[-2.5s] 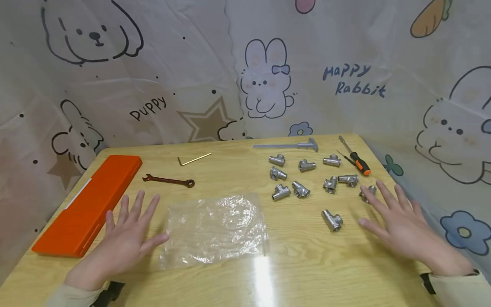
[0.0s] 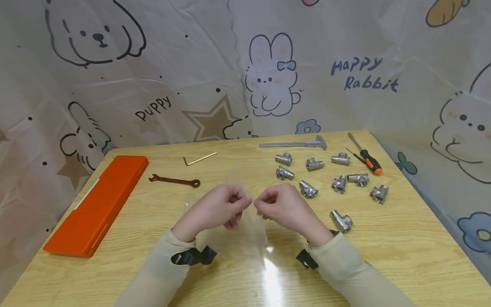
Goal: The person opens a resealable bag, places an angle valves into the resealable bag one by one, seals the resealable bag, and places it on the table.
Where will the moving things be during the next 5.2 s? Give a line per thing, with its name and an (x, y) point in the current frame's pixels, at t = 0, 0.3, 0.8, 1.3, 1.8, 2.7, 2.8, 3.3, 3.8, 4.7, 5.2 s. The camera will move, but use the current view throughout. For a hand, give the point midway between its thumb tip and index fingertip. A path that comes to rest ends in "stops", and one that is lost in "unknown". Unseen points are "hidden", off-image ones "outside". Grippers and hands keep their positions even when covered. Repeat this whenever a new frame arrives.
clear resealable plastic bag: (234, 226) (242, 217) (236, 213) (236, 196) (242, 213) (236, 220) (237, 218) (250, 215) (249, 212) (242, 224) (244, 227)
left hand: (247, 205) (231, 204) (232, 207) (210, 194) (219, 205) (213, 201) (218, 198) (235, 206) (245, 210) (245, 219) (246, 221)
right hand: (255, 204) (269, 197) (257, 200) (271, 199) (264, 200) (266, 200) (267, 200) (268, 198) (265, 206) (333, 202) (336, 216)

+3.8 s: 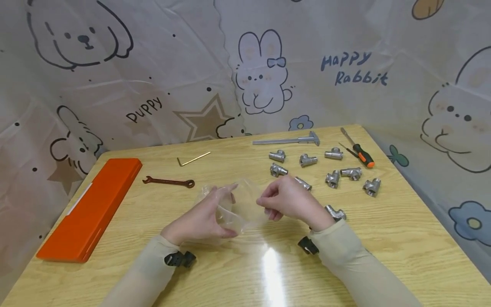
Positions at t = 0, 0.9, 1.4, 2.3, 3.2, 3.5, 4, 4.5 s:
clear resealable plastic bag: (236, 211) (238, 222) (238, 223) (239, 224) (228, 229) (228, 229) (233, 228) (233, 226)
chrome angle valve: (335, 213) (335, 213) (335, 215) (308, 207) (246, 222) (238, 223) (235, 233) (235, 232)
left hand: (238, 209) (239, 217) (240, 219) (242, 218) (247, 227) (247, 226) (243, 225) (242, 220)
right hand: (259, 204) (326, 197) (330, 212) (306, 207) (241, 225) (234, 230) (271, 201) (281, 194)

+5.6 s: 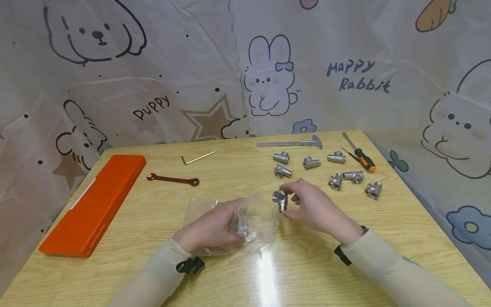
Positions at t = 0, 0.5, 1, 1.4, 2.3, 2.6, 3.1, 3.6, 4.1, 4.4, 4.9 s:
chrome angle valve: (280, 200) (259, 217) (246, 218) (239, 221) hidden hidden hidden hidden hidden hidden hidden
chrome angle valve: (306, 186) (306, 186) (306, 186) (306, 186) (306, 186) (305, 189) (297, 193) (283, 210) (261, 217) (259, 221) (245, 218)
right hand: (280, 201) (260, 219) (237, 222) (246, 217) (305, 184) (304, 188) (295, 193) (281, 210) (261, 218) (260, 221) (245, 218)

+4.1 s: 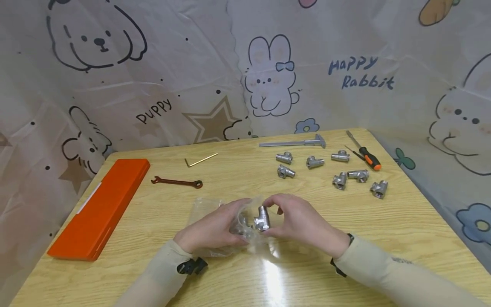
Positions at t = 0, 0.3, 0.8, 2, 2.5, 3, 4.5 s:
chrome angle valve: (262, 219) (261, 223) (246, 220) (253, 229) (253, 229) (251, 230) hidden
chrome angle valve: (286, 171) (286, 171) (286, 171) (286, 171) (285, 173) (300, 179) (252, 221)
right hand: (264, 219) (263, 222) (248, 220) (295, 169) (286, 173) (299, 178) (253, 222)

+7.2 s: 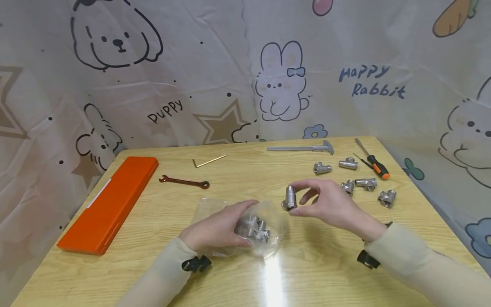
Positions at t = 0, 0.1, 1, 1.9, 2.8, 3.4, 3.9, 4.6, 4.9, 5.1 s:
chrome angle valve: (290, 198) (288, 210) (255, 224) hidden hidden hidden hidden hidden hidden hidden
chrome angle valve: (322, 169) (322, 169) (322, 169) (322, 169) (319, 169) (312, 169) (292, 215) (256, 224) (250, 223) (252, 224)
right hand: (288, 199) (287, 209) (248, 227) (315, 167) (317, 172) (309, 169) (291, 212) (255, 224) (246, 227) (247, 225)

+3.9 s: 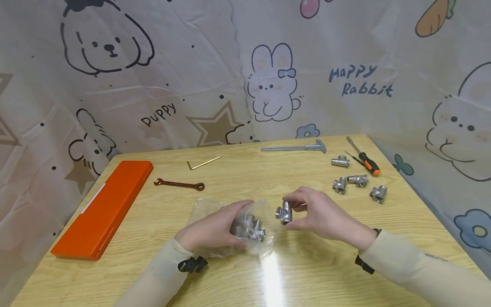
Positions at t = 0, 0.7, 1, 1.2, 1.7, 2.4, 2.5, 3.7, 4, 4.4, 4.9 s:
chrome angle valve: (285, 212) (250, 223) (245, 222) (246, 222) hidden hidden hidden hidden hidden hidden hidden
chrome angle valve: (340, 185) (340, 185) (340, 185) (340, 185) (340, 184) (340, 182) (340, 182) (272, 225) (253, 224) (247, 223) (246, 222)
right hand: (284, 210) (249, 223) (241, 226) (241, 224) (309, 188) (333, 181) (334, 182) (269, 224) (247, 227) (240, 223) (239, 225)

